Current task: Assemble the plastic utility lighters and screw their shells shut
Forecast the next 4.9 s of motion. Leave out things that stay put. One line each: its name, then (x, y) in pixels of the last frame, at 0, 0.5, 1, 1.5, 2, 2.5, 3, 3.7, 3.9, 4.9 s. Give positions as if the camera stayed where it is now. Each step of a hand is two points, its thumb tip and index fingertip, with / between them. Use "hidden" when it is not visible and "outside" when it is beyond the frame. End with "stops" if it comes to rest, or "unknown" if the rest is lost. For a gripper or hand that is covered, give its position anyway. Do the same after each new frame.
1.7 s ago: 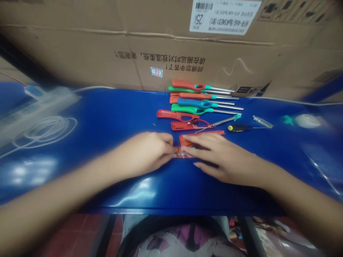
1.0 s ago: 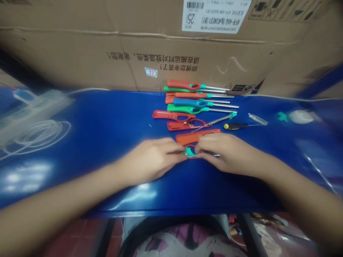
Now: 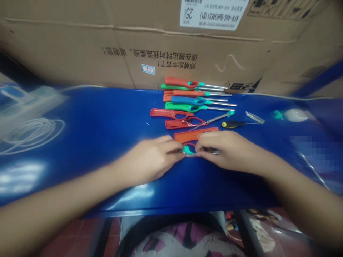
orange utility lighter body with metal nozzle: (190, 153) (190, 153) (190, 153) (189, 153) (190, 153) (192, 152) (189, 152) (182, 154) (182, 154) (184, 146)
orange lighter shell half: (193, 135) (193, 135) (193, 135) (193, 135) (193, 135) (192, 136) (191, 131) (179, 148) (179, 149) (181, 144)
left hand: (179, 161)/(185, 156) (178, 159)/(188, 156) (180, 157)/(187, 156) (178, 157)/(187, 156) (178, 157)/(187, 155) (178, 158)/(182, 154) (174, 144)/(180, 131) (169, 157)/(170, 148) (168, 158)/(170, 148) (172, 152)/(168, 148)
right hand: (200, 152)/(200, 155) (198, 152)/(201, 157) (196, 153)/(198, 157) (196, 153)/(197, 156) (197, 152)/(197, 156) (207, 140)/(201, 138) (205, 134)/(206, 136) (190, 156)/(187, 144) (190, 155)/(187, 146) (194, 148)/(191, 147)

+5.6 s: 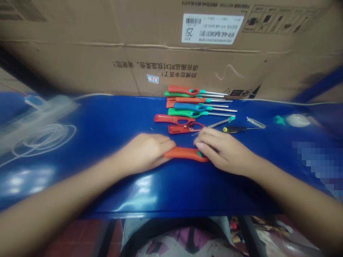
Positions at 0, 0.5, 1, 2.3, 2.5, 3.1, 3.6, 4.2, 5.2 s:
orange utility lighter body with metal nozzle: (188, 154) (186, 156) (188, 145) (184, 138) (184, 143) (188, 144) (191, 145) (191, 146) (189, 161)
orange lighter shell half: (184, 152) (184, 154) (185, 144) hidden hidden hidden hidden hidden hidden
black and yellow screwdriver: (236, 129) (236, 129) (236, 129) hidden hidden hidden hidden (228, 129) (177, 144)
small green plastic trigger: hidden hidden hidden (183, 138) (182, 140) (190, 143) (195, 145) (195, 146) hidden
left hand: (173, 155)/(173, 151) (181, 163)/(178, 158) (176, 152)/(170, 149) (177, 146)/(163, 151) (181, 143)/(177, 157) (180, 151)/(179, 144) (171, 152)/(174, 143) (171, 151)/(176, 144) (182, 170)/(183, 160)
right hand: (197, 148)/(197, 151) (191, 161)/(188, 157) (203, 145)/(201, 144) (207, 136)/(201, 134) (207, 140)/(201, 138) (205, 143)/(203, 142) (210, 145)/(214, 141) (234, 131)/(229, 128) (186, 150)/(174, 142)

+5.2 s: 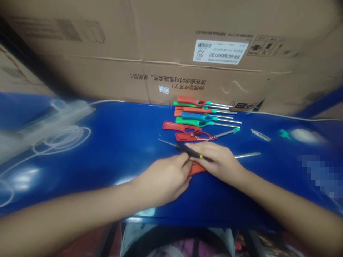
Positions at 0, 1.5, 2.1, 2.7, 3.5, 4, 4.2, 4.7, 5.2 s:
orange utility lighter body with metal nozzle: (197, 168) (210, 168) (216, 164) (216, 163) (207, 163) (208, 163) (209, 163) (206, 164) (212, 164)
black and yellow screwdriver: (186, 151) (205, 141) (233, 131) (233, 131) (230, 147) (239, 148) (236, 144) (226, 149) (224, 143)
left hand: (190, 176)/(191, 167) (196, 180)/(199, 166) (197, 166)/(196, 155) (194, 158)/(193, 158) (196, 177)/(197, 176) (198, 176)/(201, 168) (197, 172)/(201, 157) (195, 173)/(202, 162) (202, 177)/(205, 164)
right hand: (194, 158)/(183, 149) (209, 143)/(205, 137) (248, 117)/(239, 125) (244, 120)/(236, 126) (220, 155)/(234, 126) (221, 161)/(260, 129) (222, 156)/(260, 123) (215, 163)/(242, 131) (219, 150)/(222, 126)

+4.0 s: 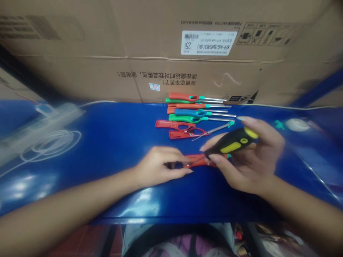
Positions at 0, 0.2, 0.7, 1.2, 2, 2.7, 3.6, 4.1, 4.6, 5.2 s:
orange utility lighter body with metal nozzle: (200, 160) (201, 160) (199, 161) (205, 161) (208, 156) (206, 157) (211, 156) (211, 156) (202, 158) (208, 156)
black and yellow screwdriver: (225, 143) (223, 140) (214, 145) (212, 139) (214, 136) (219, 137) (214, 134) (214, 133) (221, 145) (211, 139)
left hand: (190, 173)/(193, 165) (190, 170)/(193, 154) (188, 171)/(195, 159) (195, 174)/(198, 161) (198, 165)/(207, 158) (198, 165)/(205, 159) (197, 165)/(205, 159) (197, 165)/(205, 161) stops
right hand: (210, 158)/(242, 122) (211, 152)/(243, 116) (205, 160)/(226, 125) (208, 146)/(208, 121) (212, 137)/(201, 123) (216, 140)/(207, 128) (216, 136)/(206, 121) (221, 137)/(204, 118) (209, 149)/(205, 136) (215, 142)/(200, 125)

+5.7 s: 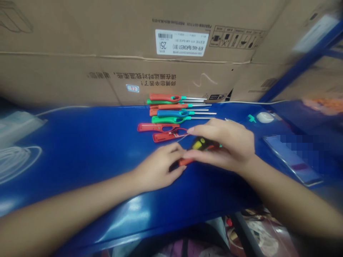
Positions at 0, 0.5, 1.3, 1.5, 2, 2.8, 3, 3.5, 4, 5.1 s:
orange utility lighter body with metal nozzle: (186, 161) (196, 155) (188, 161) (189, 156) (179, 132) (170, 103) stops
black and yellow screwdriver: (199, 144) (194, 133) (197, 146) (230, 106) (235, 108) (231, 131) stops
open red lighter body with metal nozzle: (169, 136) (169, 136) (169, 136) (169, 136) (169, 136) (169, 136) (169, 136) (169, 136) (180, 140) (170, 164)
red lighter shell half: (156, 128) (156, 128) (156, 128) (156, 128) (156, 128) (156, 128) (156, 128) (160, 127) (158, 128) (148, 137)
left hand: (186, 165)/(189, 162) (186, 166)/(193, 158) (185, 166)/(186, 163) (173, 169)/(178, 159) (158, 136)/(156, 138) (163, 106)/(160, 105) (164, 106)/(161, 101) (157, 130)/(158, 123) (150, 141)/(154, 129) (160, 171)/(163, 158)
right hand: (185, 154)/(182, 135) (200, 133)/(181, 112) (189, 152)/(178, 138) (211, 113)/(213, 103) (232, 112)/(230, 109) (233, 137)/(224, 133) (229, 134)/(223, 132) (217, 127)/(215, 126) (194, 139)/(191, 139) (184, 167)/(185, 169)

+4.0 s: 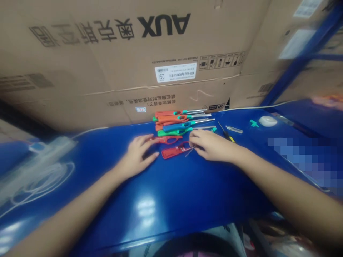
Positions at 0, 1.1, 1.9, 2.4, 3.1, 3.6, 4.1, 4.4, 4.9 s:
open red lighter body with metal nozzle: (177, 150) (174, 170) stops
red lighter shell half: (163, 140) (153, 149) (147, 152) stops
small green plastic trigger: (254, 124) (254, 124) hidden hidden hidden (185, 149) (181, 151) (185, 153) (185, 153)
left hand: (157, 153)/(160, 141) (166, 179)/(168, 167) (167, 178)/(169, 169) (166, 177)/(172, 167) (166, 177)/(174, 165) (165, 178)/(173, 168) stops
right hand: (195, 148)/(193, 148) (187, 175)/(188, 176) (215, 124)/(214, 124) (246, 127)/(245, 126) (185, 153)/(183, 156) (187, 154)/(184, 150) (187, 150)/(187, 150) (189, 149)/(191, 151) (185, 152)/(188, 154)

